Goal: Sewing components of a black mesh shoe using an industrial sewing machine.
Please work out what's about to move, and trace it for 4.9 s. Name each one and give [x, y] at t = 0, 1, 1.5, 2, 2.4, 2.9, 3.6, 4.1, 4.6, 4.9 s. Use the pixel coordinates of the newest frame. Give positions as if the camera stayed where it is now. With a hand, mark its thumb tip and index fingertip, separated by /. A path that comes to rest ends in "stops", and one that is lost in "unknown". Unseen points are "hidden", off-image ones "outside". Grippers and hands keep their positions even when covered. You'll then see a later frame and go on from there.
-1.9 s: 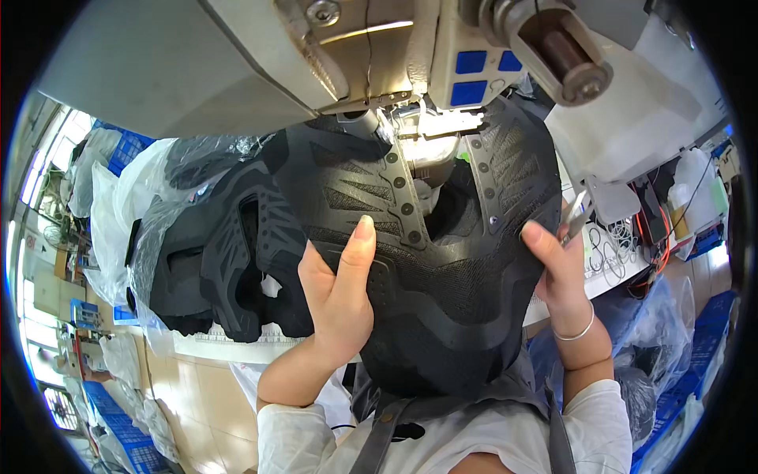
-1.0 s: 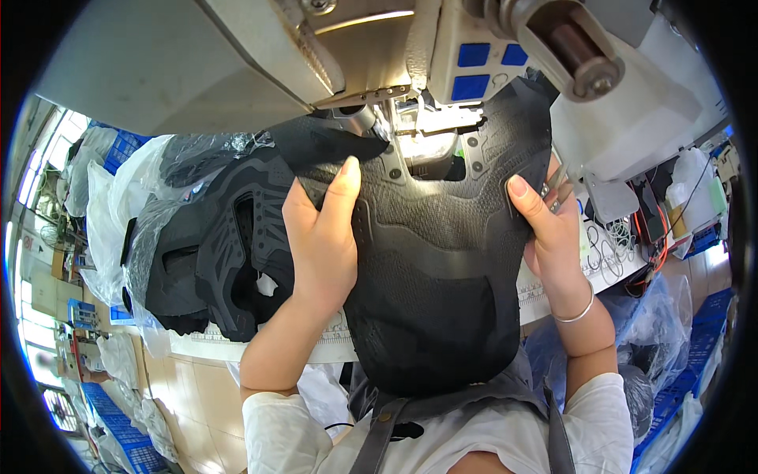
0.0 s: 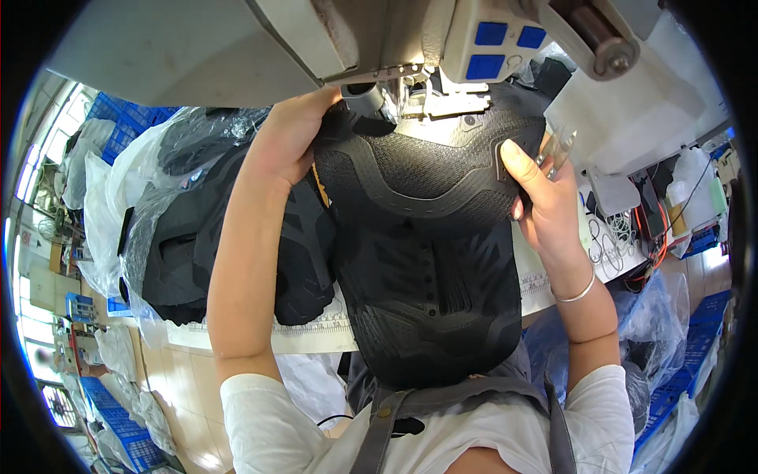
black mesh shoe upper: [420, 164] [391, 183] [429, 173] [436, 173] [433, 191] [413, 191] [384, 195] [370, 174] [349, 153] [345, 153]
metal thread snips: [554, 154] [593, 249] [558, 134] [556, 143] [552, 187] [533, 255] [587, 195] [578, 155] [559, 130] [556, 132]
left hand: [345, 91]/[360, 82] [404, 192]/[415, 197] [398, 179]/[405, 181] [380, 160]/[389, 162] [389, 168]/[417, 190] [417, 231]/[435, 221] [350, 193]/[363, 188] [346, 149]/[355, 149] [338, 112]/[349, 118] [339, 112]/[346, 116]
right hand: [510, 145]/[504, 143] [557, 226]/[541, 220] [519, 146]/[506, 133] [516, 156]/[502, 138] [511, 189]/[500, 159] [494, 245]/[487, 189] [555, 186]/[546, 179] [544, 145]/[526, 134] [530, 113]/[510, 106] [528, 113]/[508, 108]

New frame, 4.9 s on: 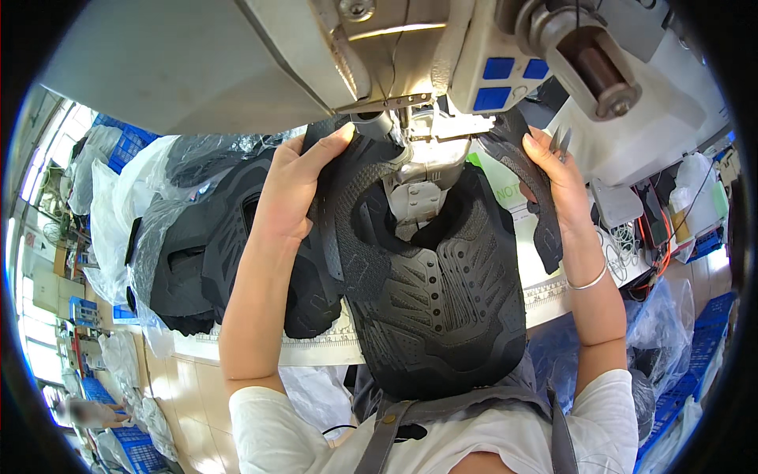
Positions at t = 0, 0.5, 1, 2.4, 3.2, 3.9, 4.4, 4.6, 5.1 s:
black mesh shoe upper: [353, 172] [302, 175] [229, 248] [277, 229] stops
black mesh shoe upper: [438, 288] [438, 288] [438, 288] [484, 319] [448, 268] [441, 257] [438, 228] [434, 204] [437, 183]
metal thread snips: [559, 146] [513, 116] [549, 237] [576, 246] [578, 207] [574, 224] [564, 193] [560, 164] [553, 135]
left hand: [347, 131]/[354, 134] [281, 110]/[276, 97] [211, 251]/[208, 228] [420, 369]/[403, 331] [375, 198]/[382, 184] [367, 189]/[372, 170] [361, 150]/[365, 133] [357, 130]/[360, 123] [342, 102]/[351, 100]
right hand: [531, 128]/[512, 123] [495, 92]/[482, 90] [524, 233]/[522, 218] [542, 258]/[530, 225] [549, 212]/[531, 173] [527, 220]/[528, 183] [527, 184]/[520, 152] [521, 162]/[513, 131] [514, 134]/[505, 124]

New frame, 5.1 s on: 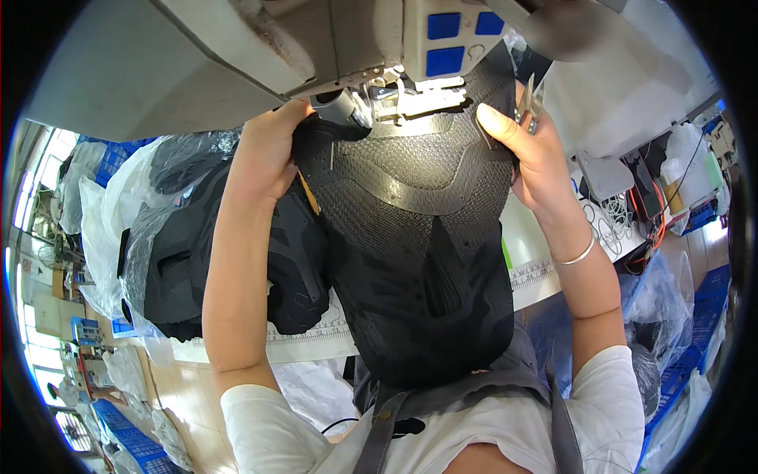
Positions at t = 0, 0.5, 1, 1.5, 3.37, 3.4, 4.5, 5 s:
black mesh shoe upper: [412, 166] [409, 167] [400, 179] [379, 189] [415, 179] [415, 179] [380, 209] [373, 212]
metal thread snips: [529, 107] [541, 137] [538, 191] [561, 166] [533, 124] [533, 125] [586, 231] [562, 182]
left hand: [309, 93]/[318, 90] [266, 131]/[328, 166] [460, 257]/[466, 239] [383, 197]/[401, 216] [362, 171]/[368, 169] [361, 170]/[368, 168] [382, 222]/[401, 214] [333, 207]/[350, 201]
right hand: [487, 108]/[478, 99] [496, 135]/[493, 141] [494, 187]/[508, 236] [548, 141]/[536, 120] [493, 141]/[484, 126] [494, 142]/[484, 126] [521, 225]/[503, 190] [525, 181]/[519, 169]

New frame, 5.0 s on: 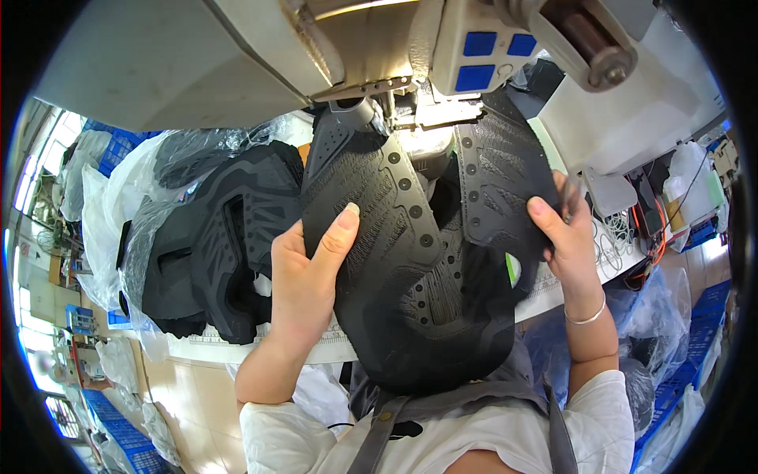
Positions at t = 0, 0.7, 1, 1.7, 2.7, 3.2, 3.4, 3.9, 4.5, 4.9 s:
black mesh shoe upper: [385, 219] [366, 200] [352, 183] [321, 174] [251, 245] [251, 228] stops
black mesh shoe upper: [441, 296] [441, 296] [441, 296] [441, 296] [441, 296] [437, 293] [486, 317] [437, 300] [438, 264] [441, 261]
metal thread snips: [570, 198] [570, 166] [558, 142] [535, 116] [520, 234] [544, 237] [552, 229] [573, 207] [564, 192] [562, 196]
left hand: [346, 212]/[363, 206] [339, 163]/[347, 163] [334, 138]/[343, 142] [311, 104]/[316, 100] [201, 235]/[183, 212] [379, 346]/[364, 357] [400, 339]/[422, 351] [362, 277]/[368, 232] [345, 194]/[366, 175] [345, 195]/[364, 175]
right hand: [534, 196]/[528, 183] [539, 161]/[520, 148] [528, 128]/[516, 130] [504, 112]/[502, 122] [491, 250]/[512, 198] [516, 251]/[506, 229] [532, 216]/[511, 196] [542, 203]/[527, 175] [537, 184]/[519, 165] [536, 204]/[518, 165]

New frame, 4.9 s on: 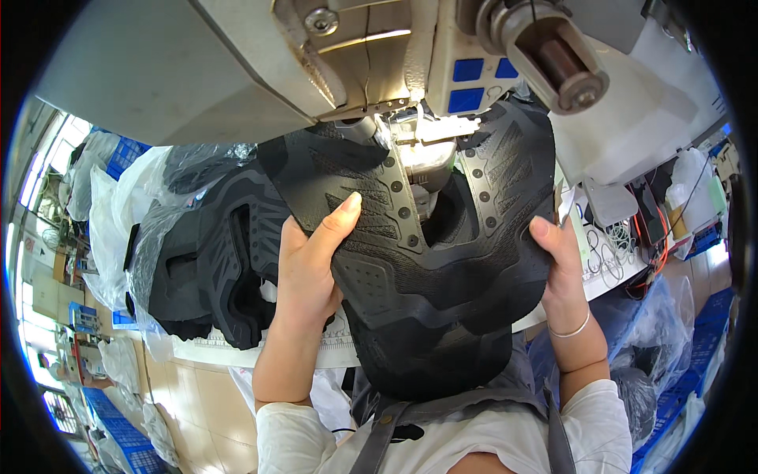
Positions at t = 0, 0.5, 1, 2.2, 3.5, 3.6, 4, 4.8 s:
black mesh shoe upper: [438, 270] [435, 261] [434, 249] [421, 185] [423, 212] [422, 206] [425, 200] [431, 217]
metal thread snips: [560, 207] [574, 224] [561, 209] [545, 166] [547, 149] [547, 147] [544, 149] [535, 196]
left hand: [349, 206]/[368, 186] [375, 240]/[367, 204] [380, 220]/[371, 188] [294, 162]/[340, 166] [397, 214]/[400, 212] [392, 211]/[395, 209] [379, 193]/[385, 205] [415, 221]/[435, 233]
right hand: [534, 216]/[518, 177] [524, 231]/[522, 193] [522, 211]/[511, 178] [507, 168]/[500, 164] [509, 166]/[511, 156] [509, 164]/[501, 153] [506, 165]/[495, 150] [498, 203]/[488, 179]

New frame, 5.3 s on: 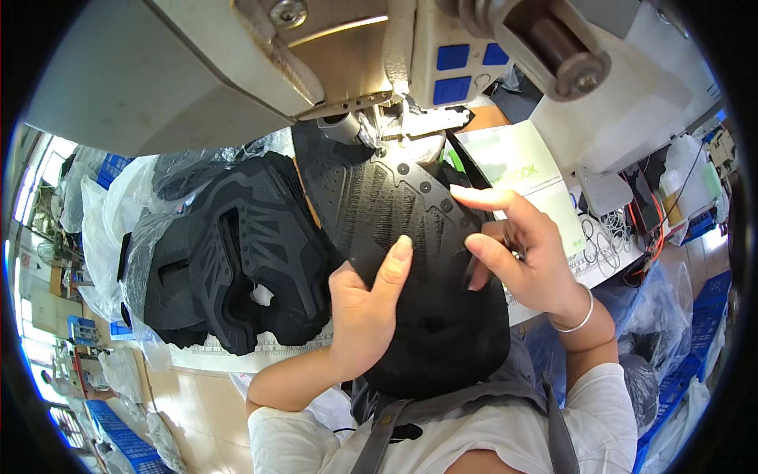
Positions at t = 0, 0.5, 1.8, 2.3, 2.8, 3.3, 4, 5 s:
black mesh shoe upper: [391, 219] [379, 236] [337, 189] [326, 184] [280, 194] [248, 262] [252, 255] [250, 238]
black mesh shoe upper: [444, 338] [444, 338] [444, 338] [444, 338] [444, 338] [444, 338] [444, 338] [421, 312]
metal thread snips: [512, 243] [501, 178] [551, 146] [547, 140] [504, 89] [538, 229] [504, 247] [521, 260]
left hand: [407, 246]/[421, 239] [357, 242]/[373, 226] [323, 157]/[326, 162] [317, 150]/[327, 151] [265, 95]/[262, 87] [201, 254]/[198, 239] [238, 230]/[221, 212] [318, 271]/[305, 263]
right hand: [478, 235]/[463, 201] [480, 156]/[466, 138] [517, 142]/[500, 126] [516, 139]/[498, 120] [475, 86]/[463, 87] [507, 230]/[499, 219] [477, 270]/[497, 224] [490, 270]/[489, 229]

